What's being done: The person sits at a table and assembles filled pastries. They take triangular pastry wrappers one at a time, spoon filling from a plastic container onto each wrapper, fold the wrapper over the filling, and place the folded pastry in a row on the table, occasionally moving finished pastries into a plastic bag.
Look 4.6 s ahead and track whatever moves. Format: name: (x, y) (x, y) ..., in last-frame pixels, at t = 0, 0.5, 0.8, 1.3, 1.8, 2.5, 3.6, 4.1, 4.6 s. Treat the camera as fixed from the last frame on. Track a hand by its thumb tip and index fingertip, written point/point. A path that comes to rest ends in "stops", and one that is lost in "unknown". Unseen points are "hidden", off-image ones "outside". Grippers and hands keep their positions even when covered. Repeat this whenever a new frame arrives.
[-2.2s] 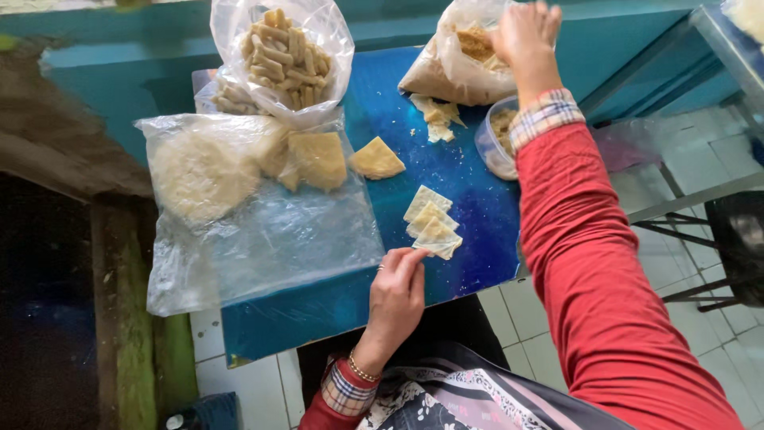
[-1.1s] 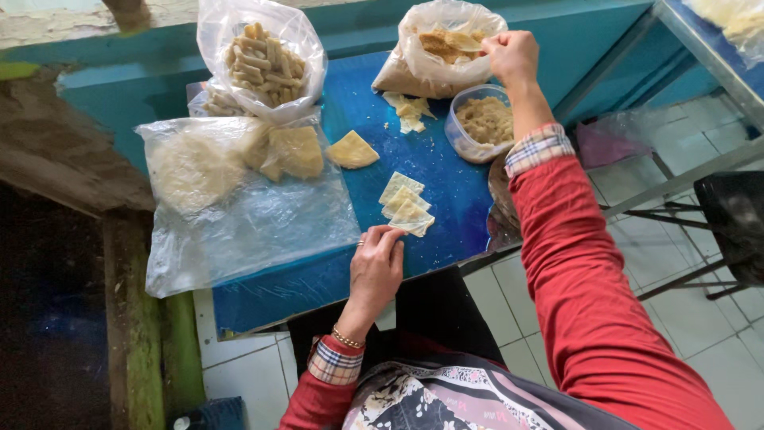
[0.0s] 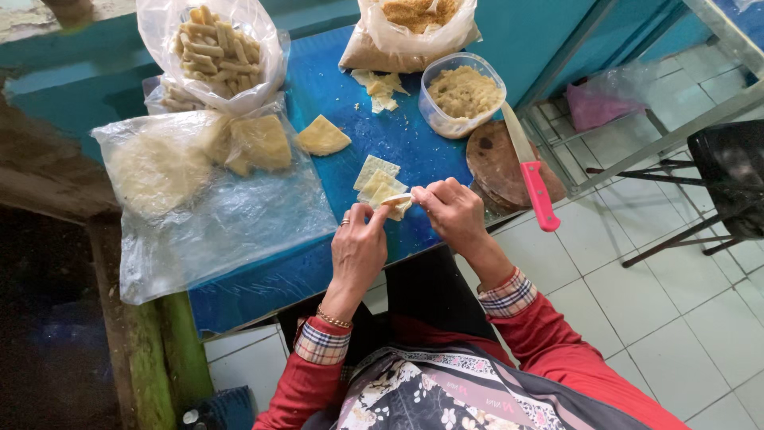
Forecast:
small plastic spoon: (398, 198) (419, 93) hidden hidden hidden hidden hidden hidden hidden
triangular pastry wrapper: (394, 207) (393, 205) (397, 207) (393, 206) (389, 202) (386, 204) (389, 225) (391, 224) (386, 210)
left hand: (378, 225)/(387, 207) (373, 221)/(371, 211) (376, 218)/(373, 214) (378, 214)/(372, 215) (381, 216)/(374, 206) (379, 220)/(381, 219) (390, 237)/(387, 236) (388, 235)/(387, 231) (364, 225)/(370, 216)
right hand: (416, 197)/(415, 191) (455, 94)/(448, 95) outside (415, 203)/(422, 197) (396, 212)/(399, 197) (392, 219)/(391, 214) (399, 234)/(400, 229) (402, 235)/(394, 223) (386, 213)/(386, 200)

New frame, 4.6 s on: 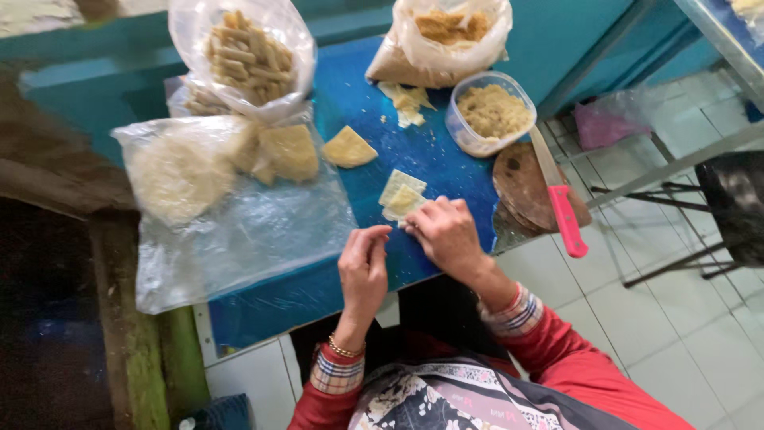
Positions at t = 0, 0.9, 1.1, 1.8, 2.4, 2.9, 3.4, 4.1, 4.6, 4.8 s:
triangular pastry wrapper: (405, 202) (402, 198) (398, 195) (402, 231) (406, 233) (408, 239) stops
left hand: (380, 237)/(387, 228) (389, 214)/(379, 206) (385, 201)/(378, 201) (384, 233)/(377, 227) (390, 248)/(388, 239) (395, 256)/(391, 251) (400, 260)/(396, 257) stops
right hand: (402, 225)/(404, 213) (422, 198)/(429, 195) (410, 195)/(416, 191) (489, 140)/(491, 126) (472, 181)/(452, 173) (462, 152)/(448, 136) (453, 40)/(477, 25) (465, 40)/(463, 37) (463, 38)/(461, 34) (442, 33)/(442, 33)

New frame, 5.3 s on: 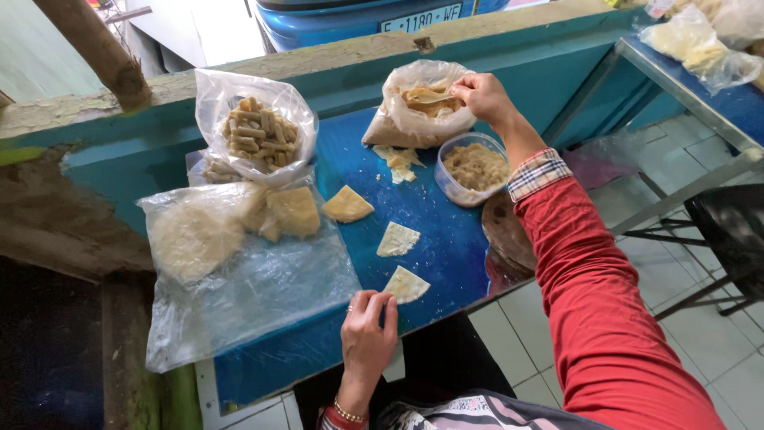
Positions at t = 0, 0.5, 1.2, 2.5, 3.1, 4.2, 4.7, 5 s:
small plastic spoon: (431, 97) (419, 95) (432, 98) (411, 273) (406, 281) (441, 104) stops
left hand: (392, 300)/(389, 297) (393, 302)/(389, 299) (392, 298)/(389, 294) (395, 294)/(398, 277) (384, 295)/(386, 285) (379, 289)/(370, 281) (381, 284)/(377, 285) (395, 291)/(389, 278)
right hand: (450, 88)/(450, 93) (433, 84)/(433, 87) (458, 87)/(453, 92) (435, 272)/(426, 265) (433, 277)/(423, 272) (431, 251)/(432, 248) (414, 280)/(420, 271) (415, 286)/(413, 272)

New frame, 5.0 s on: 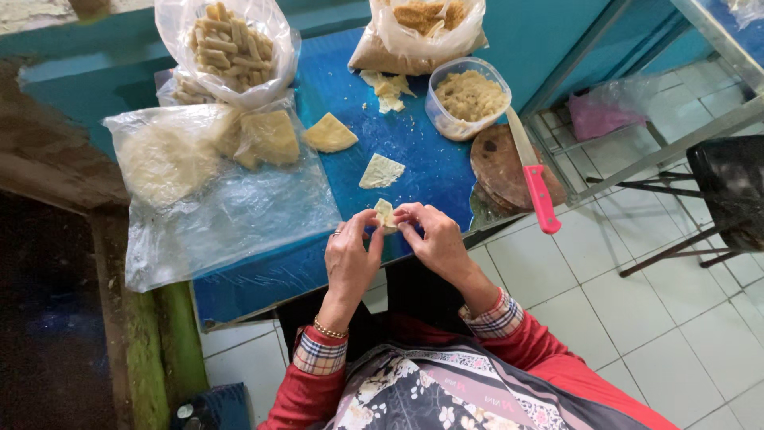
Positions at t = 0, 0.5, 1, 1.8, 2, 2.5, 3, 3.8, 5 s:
left hand: (381, 229)/(375, 216) (378, 227)/(380, 223) (376, 211)/(370, 207) (385, 221)/(376, 220) (386, 224)/(385, 221) (366, 213)/(369, 199) (372, 215)/(376, 204) (388, 225)/(387, 202) (389, 224)/(388, 199)
right hand: (401, 224)/(400, 211) (394, 233)/(388, 220) (389, 218)/(387, 213) (396, 230)/(398, 226) (394, 226)/(397, 223) (391, 235)/(391, 204) (299, 44)/(286, 20) (452, 136)/(436, 126) (477, 130)/(475, 114)

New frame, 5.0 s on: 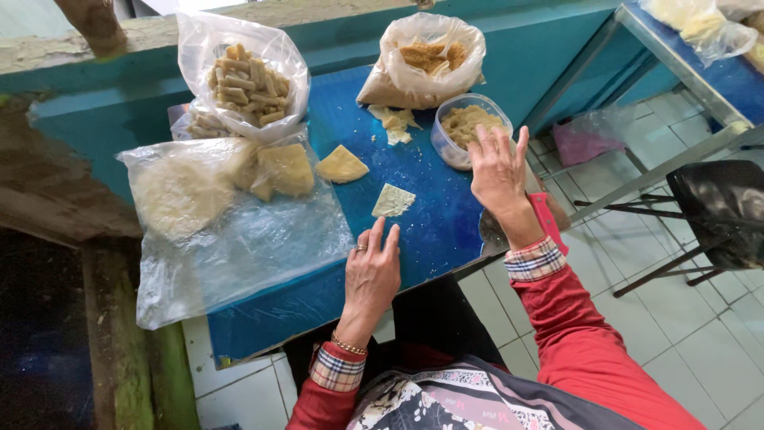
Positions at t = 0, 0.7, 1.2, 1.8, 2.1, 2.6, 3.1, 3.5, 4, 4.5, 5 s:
small plastic spoon: (439, 66) (439, 66) (436, 62) (434, 58) (425, 64) (427, 64) (418, 119) (395, 184) (397, 197) (424, 95) (430, 77)
left hand: (395, 251)/(393, 226) (397, 260)/(394, 235) (398, 262)/(395, 238) (393, 256)/(391, 237) (390, 255)/(388, 237) (392, 258)/(390, 242) (384, 242)/(384, 229) (372, 210)/(378, 193) (366, 213)/(368, 207) (367, 213)/(365, 216) (373, 212)/(366, 215)
right hand: (476, 159)/(473, 144) (474, 174)/(466, 154) (435, 67)/(441, 62) (455, 54)/(454, 62) (450, 59)/(449, 67) (442, 48)/(445, 54) (447, 106)/(445, 110) (408, 172)/(412, 170) (418, 193)/(409, 184) (456, 87)/(449, 87) (427, 90)/(425, 78)

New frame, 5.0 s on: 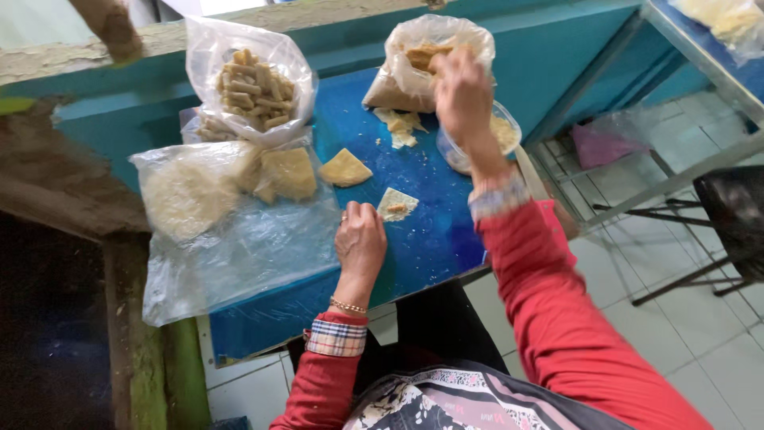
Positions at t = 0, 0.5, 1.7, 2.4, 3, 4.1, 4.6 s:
small plastic spoon: (439, 81) (447, 64) stops
triangular pastry wrapper: (396, 205) (396, 202) (390, 194) (388, 194) (393, 207) (389, 205) (315, 66)
left hand: (379, 214)/(372, 216) (382, 207)/(378, 205) (377, 195)/(378, 195) (379, 191)/(375, 187) (388, 202)/(382, 204) (387, 202)/(389, 196) (370, 193)/(373, 183)
right hand: (436, 92)/(434, 79) (403, 196)/(406, 190) (389, 199)/(389, 195) (389, 199)/(391, 195) (396, 208)/(397, 203) (404, 220)/(398, 198) (331, 73)/(323, 60)

